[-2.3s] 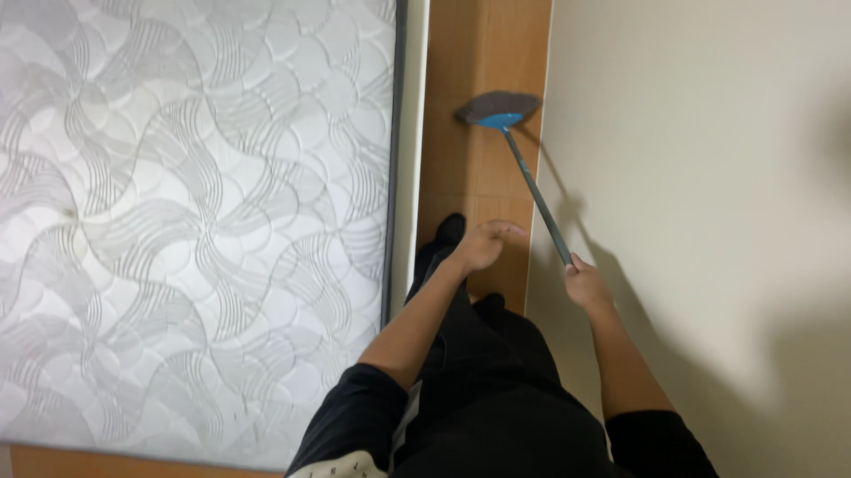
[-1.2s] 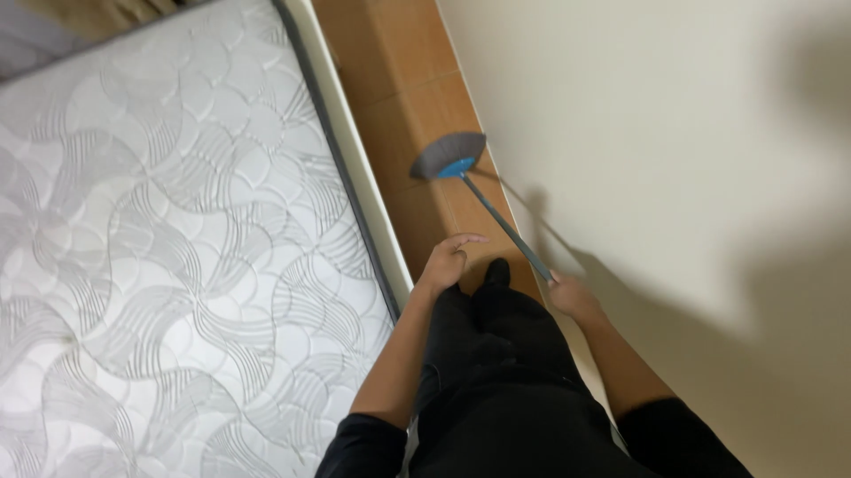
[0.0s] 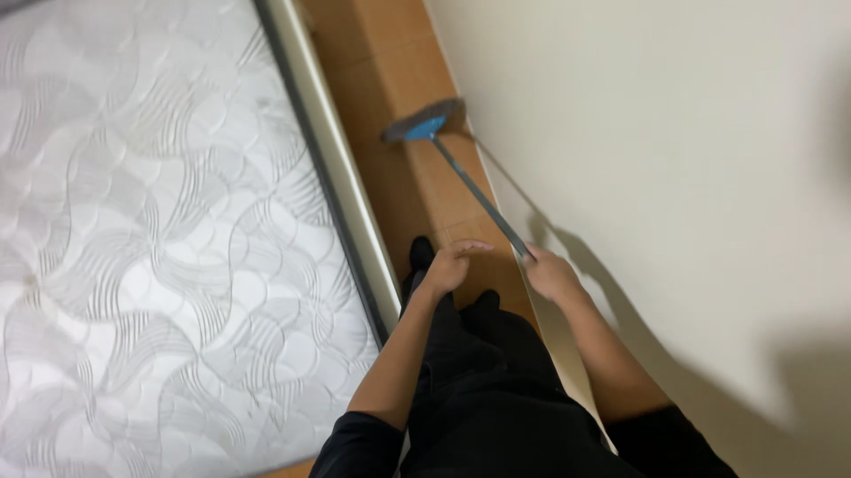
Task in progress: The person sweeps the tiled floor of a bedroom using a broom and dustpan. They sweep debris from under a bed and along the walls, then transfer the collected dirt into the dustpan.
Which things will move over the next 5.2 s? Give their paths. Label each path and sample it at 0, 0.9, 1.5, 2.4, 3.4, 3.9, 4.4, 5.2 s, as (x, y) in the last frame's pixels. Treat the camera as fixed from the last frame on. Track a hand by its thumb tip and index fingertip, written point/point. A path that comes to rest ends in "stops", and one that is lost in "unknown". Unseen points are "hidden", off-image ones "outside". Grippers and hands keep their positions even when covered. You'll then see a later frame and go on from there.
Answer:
blue and grey broom: (465, 179) (412, 124) (475, 222) (528, 306) (513, 334) (487, 332) (505, 330) (582, 466)
left hand: (460, 264)/(487, 250) (431, 281)/(455, 266) (445, 265)/(473, 252) (509, 336)/(538, 324) (486, 407)/(512, 393) (468, 412)/(492, 401) (486, 431)/(516, 419) outside
right hand: (527, 257)/(525, 242) (478, 200)/(479, 188) (544, 305)/(547, 295) (616, 405)/(613, 385) (599, 428)/(597, 405) (565, 415)/(568, 397) (589, 407)/(587, 389) outside

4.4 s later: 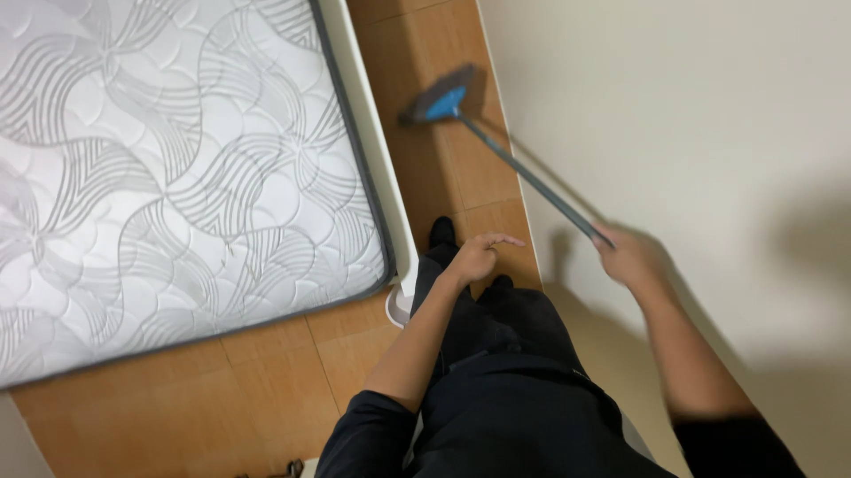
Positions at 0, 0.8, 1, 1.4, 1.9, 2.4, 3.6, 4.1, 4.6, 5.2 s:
blue and grey broom: (513, 163) (577, 312) (555, 272) (539, 285) (517, 255) (522, 289) (550, 310) (543, 280) (581, 370) (537, 365)
white long-handled dustpan: (396, 309) (396, 309) (396, 309) (396, 309) (396, 309) (396, 309) (396, 309) (396, 309) (396, 309) (398, 387)
left hand: (486, 256)/(519, 243) (580, 363)/(616, 359) (568, 372)/(599, 362) (540, 371)/(560, 356) (526, 332)/(550, 316) (490, 281)/(513, 266) (541, 295)/(567, 286) (559, 411)/(576, 399) (444, 439)/(435, 427) (242, 452)/(238, 434)
right hand: (596, 238)/(595, 226) (659, 417)/(651, 400) (630, 349)/(623, 327) (619, 351)/(613, 331) (601, 328)/(596, 306) (619, 344)/(615, 326) (607, 374)/(605, 350) (591, 350)/(588, 326) (642, 464)/(638, 441) (607, 463)/(610, 441)

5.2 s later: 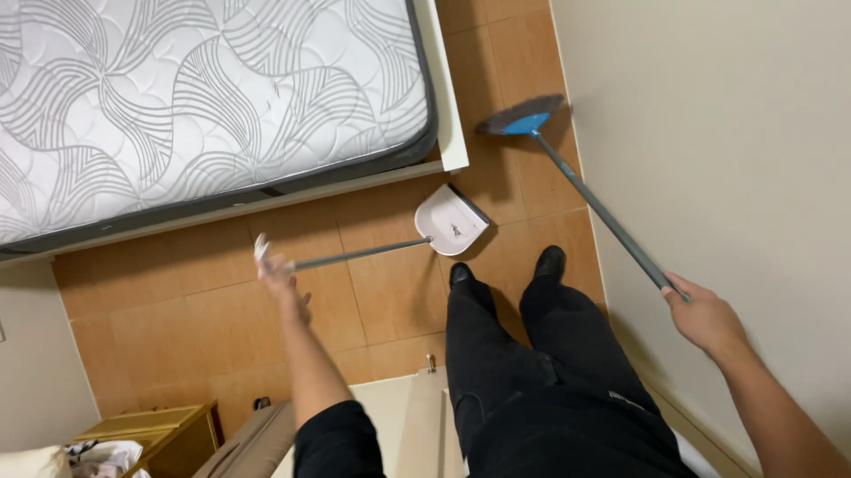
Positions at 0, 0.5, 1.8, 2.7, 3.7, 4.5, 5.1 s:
blue and grey broom: (585, 194) (540, 231) (503, 259) (554, 207) outside (574, 63) (575, 241)
white long-handled dustpan: (429, 238) (428, 239) (373, 261) (392, 244) (403, 235) stops
left hand: (268, 263)/(264, 264) (339, 249)/(336, 240) (292, 306)/(283, 321) (334, 274)/(321, 285) (513, 143)/(498, 121) (595, 111)/(588, 104) (581, 273)/(582, 265)
right hand: (665, 289)/(668, 274) (610, 319)/(613, 307) (596, 308)/(594, 297) (640, 290)/(643, 276) (622, 85)/(628, 77) (614, 157)/(615, 152) (597, 349)/(601, 342)

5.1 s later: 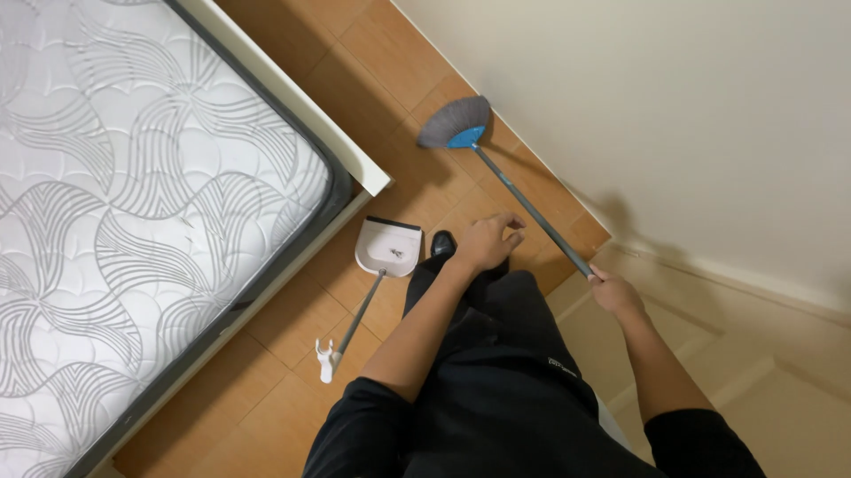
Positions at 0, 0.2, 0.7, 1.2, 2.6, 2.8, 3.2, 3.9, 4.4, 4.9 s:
blue and grey broom: (516, 193) (543, 230) (506, 159) (510, 172) (471, 148) (506, 192) (536, 220) (506, 246) (493, 289) (518, 313)
left hand: (521, 233)/(519, 224) (545, 256)/(542, 245) (517, 275)/(514, 265) (473, 211)/(472, 204) (460, 226)/(464, 221) (480, 239)/(485, 235) (507, 293)/(515, 287) (408, 347)/(410, 337) (392, 364)/(397, 355) (429, 374)/(433, 362)
right hand: (590, 274)/(591, 264) (609, 304)/(609, 316) (579, 230)/(578, 219) (576, 238)/(585, 256) (535, 223)/(543, 225) (559, 277)/(565, 281) (590, 320)/(592, 321) (553, 337)/(561, 334) (517, 394)/(519, 394) (493, 366)/(495, 371)

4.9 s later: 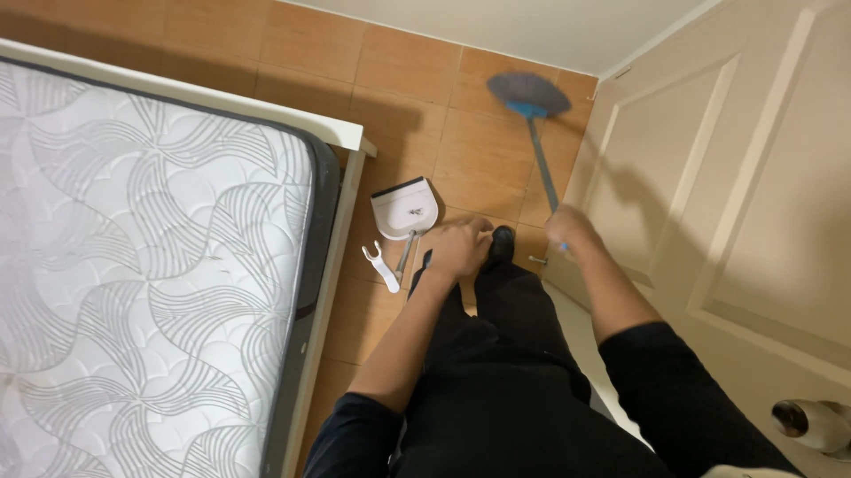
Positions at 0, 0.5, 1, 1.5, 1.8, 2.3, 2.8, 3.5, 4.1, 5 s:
blue and grey broom: (541, 161) (605, 138) (570, 166) (490, 145) (497, 155) (446, 152) (506, 126) (506, 245) (459, 230) (489, 250)
white long-handled dustpan: (412, 230) (412, 230) (412, 230) (412, 230) (412, 230) (405, 230) (396, 236) (389, 216) stops
left hand: (489, 238)/(487, 229) (521, 244)/(520, 234) (506, 230)/(505, 221) (491, 224)/(490, 218) (431, 233)/(425, 217) (392, 267)/(365, 258) (364, 263)/(354, 265) (364, 244)/(355, 237) (364, 245)/(353, 236) (366, 254)/(364, 244)
right hand: (549, 221)/(555, 227) (622, 200)/(622, 208) (609, 217)/(604, 223) (531, 199)/(526, 179) (553, 204)/(546, 186) (519, 202)/(513, 185) (579, 173)/(573, 168) (583, 305)/(579, 280) (501, 300)/(501, 286) (497, 333)/(499, 329)

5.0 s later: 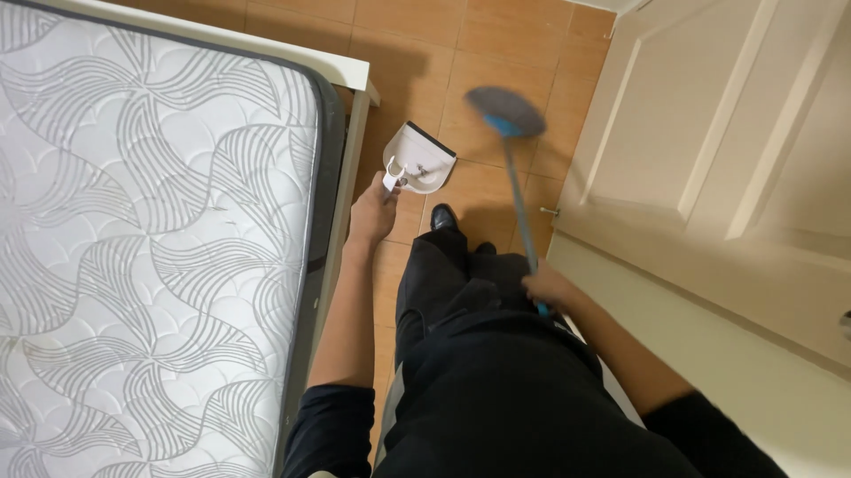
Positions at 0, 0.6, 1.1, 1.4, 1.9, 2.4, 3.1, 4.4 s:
blue and grey broom: (517, 197) (588, 171) (491, 216) (512, 329) (564, 247) (507, 363) (472, 335) (476, 318)
white long-handled dustpan: (408, 174) (412, 212) (407, 294) (395, 305) (397, 332) (401, 341) (376, 364) (346, 394)
left hand: (396, 195)/(393, 185) (367, 250)/(368, 237) (377, 328)/(371, 321) (376, 334)/(369, 318) (369, 365)/(373, 359) (379, 373)/(381, 368) (363, 401)/(358, 393) (339, 436)/(331, 427)
right hand: (526, 281)/(527, 277) (647, 242)/(648, 247) (515, 273)/(528, 284) (591, 376)/(585, 374) (561, 306)/(566, 309) (577, 428)/(570, 397) (540, 384)/(529, 354) (548, 361)/(551, 323)

